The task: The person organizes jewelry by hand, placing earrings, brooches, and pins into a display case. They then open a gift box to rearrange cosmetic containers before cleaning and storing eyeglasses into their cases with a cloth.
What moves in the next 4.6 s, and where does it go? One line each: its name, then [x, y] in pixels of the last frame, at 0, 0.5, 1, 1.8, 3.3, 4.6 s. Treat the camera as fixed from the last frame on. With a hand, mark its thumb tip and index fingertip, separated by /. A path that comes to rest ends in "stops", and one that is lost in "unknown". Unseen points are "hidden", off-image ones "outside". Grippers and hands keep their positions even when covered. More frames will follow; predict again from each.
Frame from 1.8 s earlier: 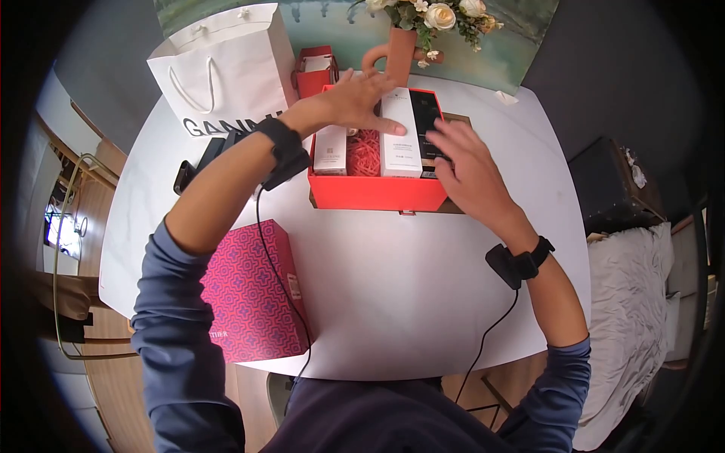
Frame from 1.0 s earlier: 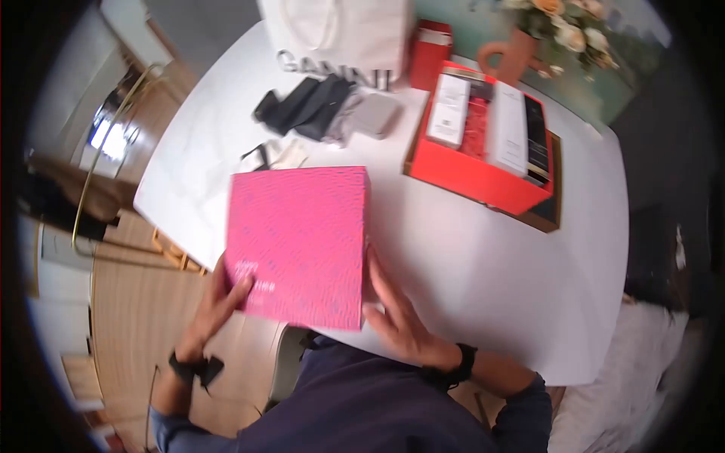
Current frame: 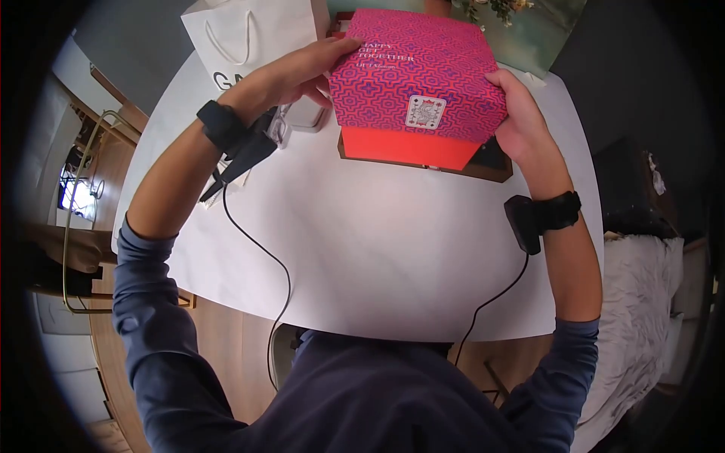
pink patterned gift box lid: [417, 72] [416, 88] [414, 96] [566, 161] [545, 140] [545, 140]
red gift box base with cosmetics: [412, 145] [412, 145] [412, 145] [564, 208] hidden hidden
small white cleaning cloth: [238, 169] [238, 169] [238, 169] [238, 169] [232, 173] [352, 237]
purple-framed eyeglasses: [279, 121] [279, 121] [279, 121] [279, 121] [279, 121] [274, 148]
clear plastic glasses case: [279, 121] [279, 121] [279, 121] [279, 121] [279, 121] [271, 149]
left hand: [360, 39]/[363, 60] [363, 57]/[364, 77] [366, 70]/[363, 89] [559, 183]/[551, 170] [240, 179]/[238, 177] [259, 181]/[258, 170]
right hand: [487, 69]/[469, 68] [483, 85]/[467, 83] [474, 95]/[461, 94] [606, 184]/[595, 178] [331, 254]/[320, 246] [351, 244]/[346, 215]

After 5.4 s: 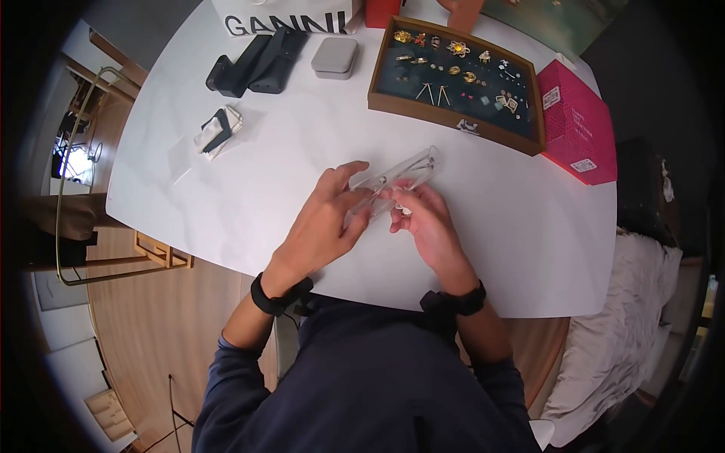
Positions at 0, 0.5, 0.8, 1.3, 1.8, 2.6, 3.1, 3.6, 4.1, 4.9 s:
small white cleaning cloth: [403, 207] [419, 195] [430, 186] [449, 171] [363, 216] [410, 219] [417, 202] [470, 146] [471, 139] [503, 159]
purple-framed eyeglasses: [391, 183] [380, 181] [380, 193] [395, 193] [396, 183] [371, 213] [383, 187] [453, 151] [454, 138] [421, 138]
clear plastic glasses case: [393, 182] [384, 182] [418, 187] [403, 202] stops
left hand: [355, 207]/[370, 194] [351, 197]/[357, 194] [350, 211]/[362, 195] [371, 200]/[391, 187] [375, 195]/[393, 181] [361, 214]/[365, 185] [349, 182]/[346, 156] [428, 158]/[420, 150] [436, 164]/[428, 154] [403, 133]/[399, 131]
right hand: [399, 189]/[394, 186] [392, 188]/[390, 183] [416, 186]/[427, 173] [460, 175]/[456, 159] [378, 238]/[367, 222] [425, 211]/[412, 211] [439, 200]/[430, 193] [479, 154]/[479, 144] [478, 148]/[478, 138] [506, 159]/[508, 141]

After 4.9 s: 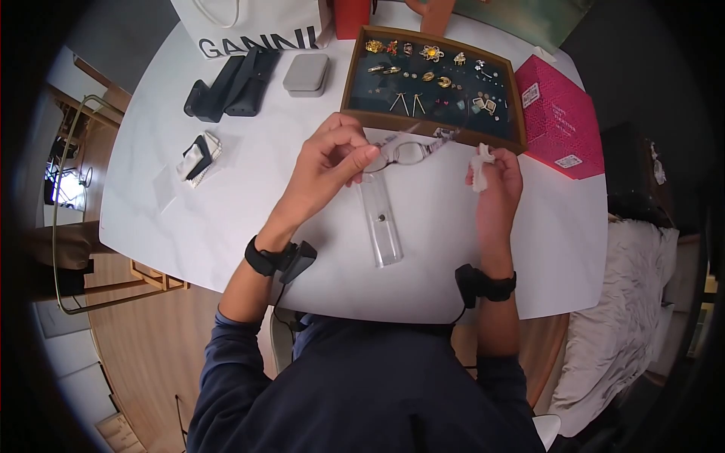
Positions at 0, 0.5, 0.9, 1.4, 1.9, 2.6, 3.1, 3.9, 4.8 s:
small white cleaning cloth: [481, 166] [435, 169] [437, 156] [384, 205] hidden hidden [412, 177] [398, 184] [394, 183]
purple-framed eyeglasses: [393, 154] [395, 158] [334, 129] [345, 194] [374, 206] [378, 187] [380, 183] [383, 166] [378, 169]
clear plastic glasses case: [382, 219] [382, 219] [382, 219] [370, 224] [392, 179] [401, 176] [393, 176] [379, 168] [375, 171]
left hand: [372, 153]/[369, 151] [359, 141]/[368, 119] [324, 155]/[313, 140] [329, 194]/[357, 205] [357, 211]/[384, 226] [368, 194]/[375, 205] [376, 188]/[371, 188] [377, 188]/[375, 180] [369, 177]/[372, 153]
right hand: [484, 166]/[485, 147] [446, 175]/[426, 138] [436, 173]/[417, 143] [369, 228]/[379, 181] [389, 204]/[410, 156] [402, 188]/[418, 156] [403, 184]/[413, 154] [386, 191]/[398, 157] [379, 186]/[391, 148]

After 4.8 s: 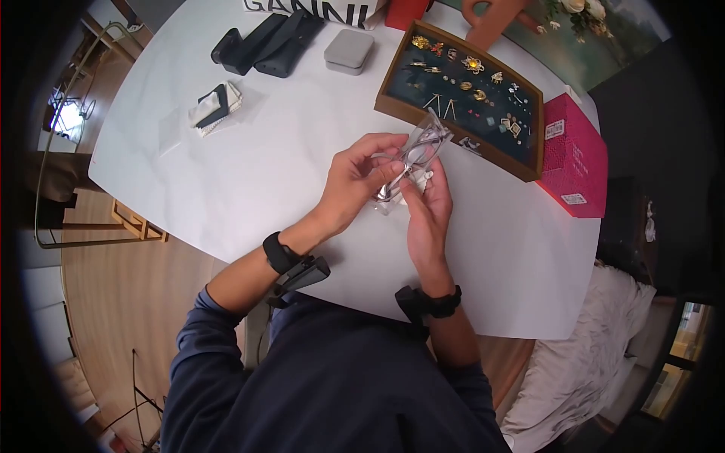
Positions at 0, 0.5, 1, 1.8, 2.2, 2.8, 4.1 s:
small white cleaning cloth: [420, 179] [428, 181] [444, 176] [425, 209] [425, 191] [551, 159] [500, 131]
purple-framed eyeglasses: [409, 162] [396, 156] [395, 162] [407, 159] [406, 167] [503, 102] [493, 86]
clear plastic glasses case: [411, 163] [399, 156] [400, 163] [412, 159] [408, 169] [523, 99] [513, 78]
left hand: [400, 167]/[407, 144] [369, 153]/[385, 135] [360, 153]/[390, 136] [404, 167]/[413, 144] [396, 161]/[403, 148] [460, 114]/[481, 75] [507, 90]/[494, 50]
right hand: [406, 178]/[424, 145] [404, 181]/[437, 145] [421, 178]/[432, 133] [421, 171]/[407, 175] [411, 178]/[417, 156] [510, 138]/[555, 87] [471, 113]/[490, 62]

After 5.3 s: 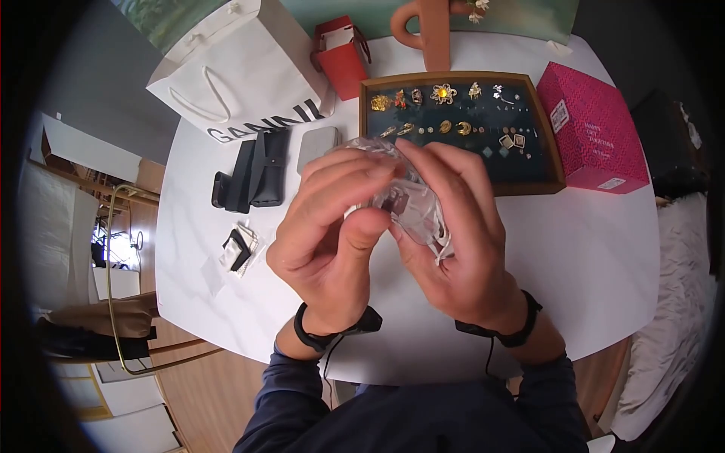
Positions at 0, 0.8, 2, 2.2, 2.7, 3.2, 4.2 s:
small white cleaning cloth: [443, 242] [465, 239] [477, 217] [491, 201] [466, 198] [493, 188] [486, 207]
purple-framed eyeglasses: [399, 193] [400, 181] [406, 177] [422, 163] [389, 153] [410, 158] [432, 159]
clear plastic glasses case: [406, 193] [406, 183] [426, 169] [431, 169] [404, 171] [406, 159] [434, 157]
left hand: [390, 220]/[376, 165] [384, 234]/[380, 158] [431, 206]/[401, 157] [419, 194]/[408, 163] [398, 177]/[395, 162] [287, 148]/[303, 123] [383, 163]/[405, 134]
right hand: [411, 226]/[409, 146] [430, 217]/[428, 154] [433, 193]/[470, 149] [445, 184]/[474, 135] [429, 185]/[446, 142] [474, 140]/[480, 122] [462, 164]/[456, 103]

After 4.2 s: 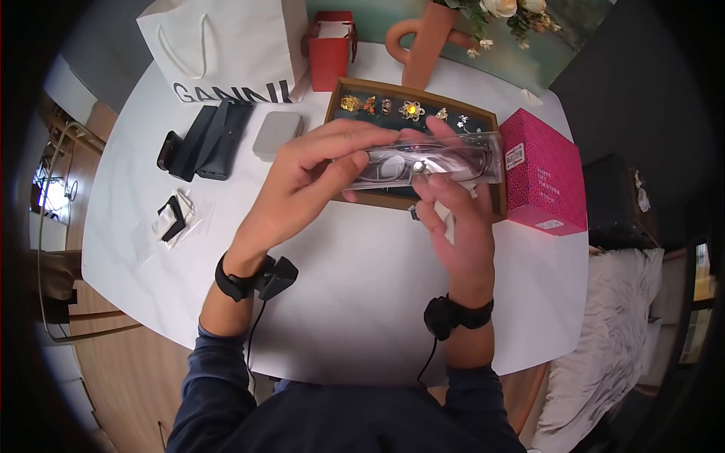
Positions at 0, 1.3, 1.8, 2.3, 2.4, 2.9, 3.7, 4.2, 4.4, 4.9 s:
small white cleaning cloth: [446, 220] [423, 214] [431, 229] [418, 215] [391, 225] [419, 311] [361, 320] [306, 292] [324, 286] [370, 270]
purple-framed eyeglasses: [419, 164] [418, 158] [418, 175] [392, 169] [352, 176] [244, 135] [254, 141] stops
clear plastic glasses case: [421, 163] [416, 158] [418, 175] [392, 169] [352, 176] [244, 135] [254, 141] stops
black leather glasses pouch: [224, 139] [224, 139] [224, 139] [224, 139] [224, 139] [224, 139] [206, 238] [271, 270] [296, 257] [338, 270]
left hand: [362, 158]/[389, 137] [376, 192]/[381, 139] [371, 204]/[386, 139] [358, 214]/[362, 157] [325, 215]/[326, 177] [247, 132]/[230, 130] [206, 257]/[191, 238] [273, 305]/[249, 285] [292, 289]/[278, 273] [313, 265]/[314, 260]
right hand: [435, 177]/[440, 122] [400, 197]/[401, 154] [404, 209]/[408, 162] [385, 211]/[381, 180] [369, 218]/[363, 188] [403, 311]/[395, 297] [345, 331]/[335, 306] [295, 300]/[288, 278] [314, 291]/[308, 269] [357, 274]/[368, 241]

